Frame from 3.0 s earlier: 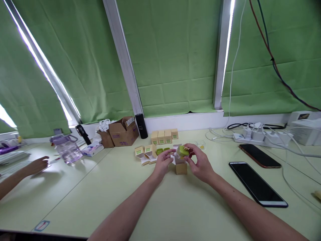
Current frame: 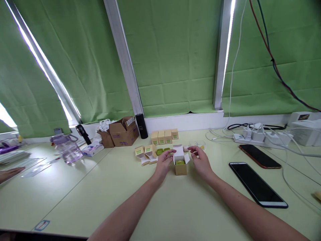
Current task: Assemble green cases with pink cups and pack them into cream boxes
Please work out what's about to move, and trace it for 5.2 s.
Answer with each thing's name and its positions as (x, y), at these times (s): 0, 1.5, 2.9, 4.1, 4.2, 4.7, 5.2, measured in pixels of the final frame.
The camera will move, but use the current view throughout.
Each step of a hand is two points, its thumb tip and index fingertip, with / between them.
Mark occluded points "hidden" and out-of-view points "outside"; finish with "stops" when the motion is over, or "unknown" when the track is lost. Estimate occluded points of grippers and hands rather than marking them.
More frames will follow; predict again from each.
right hand: (192, 153)/(188, 150) (185, 157)/(185, 151) (182, 159)/(183, 153) (183, 163)/(182, 162) (184, 164)/(182, 163) (185, 164)/(183, 165) (186, 165)/(184, 168)

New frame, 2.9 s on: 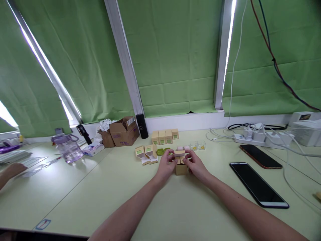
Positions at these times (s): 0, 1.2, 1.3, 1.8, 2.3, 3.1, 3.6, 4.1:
left hand: (180, 160)/(175, 154) (176, 155)/(176, 155) (178, 156)/(177, 156) (179, 159)/(177, 155) (177, 162)/(178, 155) (177, 159)/(176, 154) (174, 157)/(174, 153) (172, 156)/(173, 154)
right hand: (182, 159)/(183, 153) (184, 163)/(183, 162) (184, 164)/(183, 163) (186, 164)/(183, 165) (186, 165)/(184, 168) (190, 161)/(185, 154) (188, 165)/(182, 156) (191, 158)/(187, 153)

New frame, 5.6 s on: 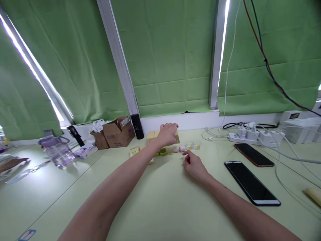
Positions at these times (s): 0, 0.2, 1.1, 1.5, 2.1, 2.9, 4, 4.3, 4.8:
green square case base: (163, 151) (163, 151) hidden hidden hidden (162, 152) (173, 160) (174, 159) (173, 157)
left hand: (172, 140)/(178, 129) (173, 137)/(177, 128) (180, 146)/(177, 141) (179, 144)/(177, 138) (174, 140)/(173, 134) (162, 156)/(162, 146) (171, 166)/(172, 152) (170, 165)/(170, 154) (170, 162)/(169, 154)
right hand: (186, 162)/(182, 156) (186, 162)/(182, 157) (186, 162)/(182, 157) (186, 163)/(182, 157) (185, 163)/(181, 157) (183, 164)/(180, 159) (179, 166)/(175, 155) (179, 165)/(176, 155) (178, 161)/(177, 151)

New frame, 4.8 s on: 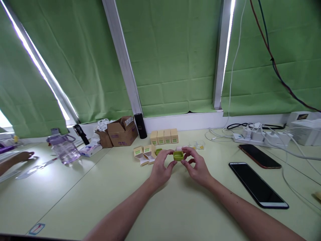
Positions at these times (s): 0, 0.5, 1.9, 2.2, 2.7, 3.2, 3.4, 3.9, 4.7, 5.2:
green square case base: (178, 156) (177, 156) (179, 160) (178, 161) (169, 153) (170, 153) (169, 153) (170, 153) (173, 156) (174, 157)
small yellow plastic pin: hidden hidden hidden hidden (175, 154) (176, 159) (176, 161) (177, 166) (184, 155) (185, 153)
left hand: (174, 161)/(174, 153) (173, 156)/(173, 154) (175, 164)/(179, 152) (174, 165)/(180, 155) (169, 159)/(166, 149) (170, 159)/(167, 149) (169, 158)/(166, 148) (170, 158)/(168, 149) (173, 162)/(172, 152) (174, 163)/(172, 152)
right hand: (183, 160)/(182, 150) (182, 163)/(179, 149) (180, 161)/(178, 156) (181, 159)/(177, 156) (182, 169)/(175, 161) (178, 162)/(175, 159) (181, 164)/(176, 160) (185, 169)/(178, 168) (185, 153)/(185, 157) (186, 153)/(186, 152)

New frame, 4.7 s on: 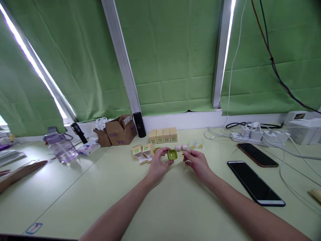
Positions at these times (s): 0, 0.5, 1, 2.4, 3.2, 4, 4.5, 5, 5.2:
green square case base: (172, 155) (173, 155) (174, 156) (176, 161) (174, 158) (179, 156) stops
small yellow plastic pin: (183, 154) (183, 152) (181, 155) hidden (175, 158) stops
left hand: (172, 161)/(170, 151) (172, 162)/(171, 151) (173, 162)/(172, 152) (177, 167)/(178, 156) (174, 163)/(175, 152) (174, 157)/(175, 157) (176, 157)/(175, 160) stops
right hand: (184, 152)/(184, 156) (185, 152)/(185, 151) (181, 157)/(180, 155) (183, 159)/(179, 163) (183, 163)/(177, 155) stops

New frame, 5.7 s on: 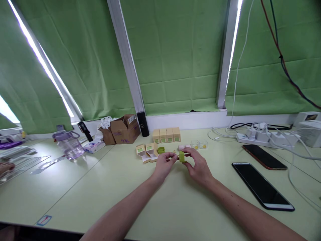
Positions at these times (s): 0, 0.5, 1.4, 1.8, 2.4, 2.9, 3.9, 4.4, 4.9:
left hand: (179, 156)/(178, 159) (179, 156)/(178, 158) (174, 153)/(173, 155) (174, 159)/(175, 150) (178, 161)/(179, 151) (177, 160)/(179, 151) (178, 161)/(178, 149) (175, 160)/(178, 150) (179, 164)/(183, 153)
right hand: (185, 161)/(182, 151) (186, 160)/(182, 151) (187, 160)/(183, 150) (187, 159)/(182, 149) (185, 161)/(178, 157) (185, 160)/(178, 156) (185, 161)/(178, 156) (187, 153)/(185, 155) (184, 154)/(184, 162)

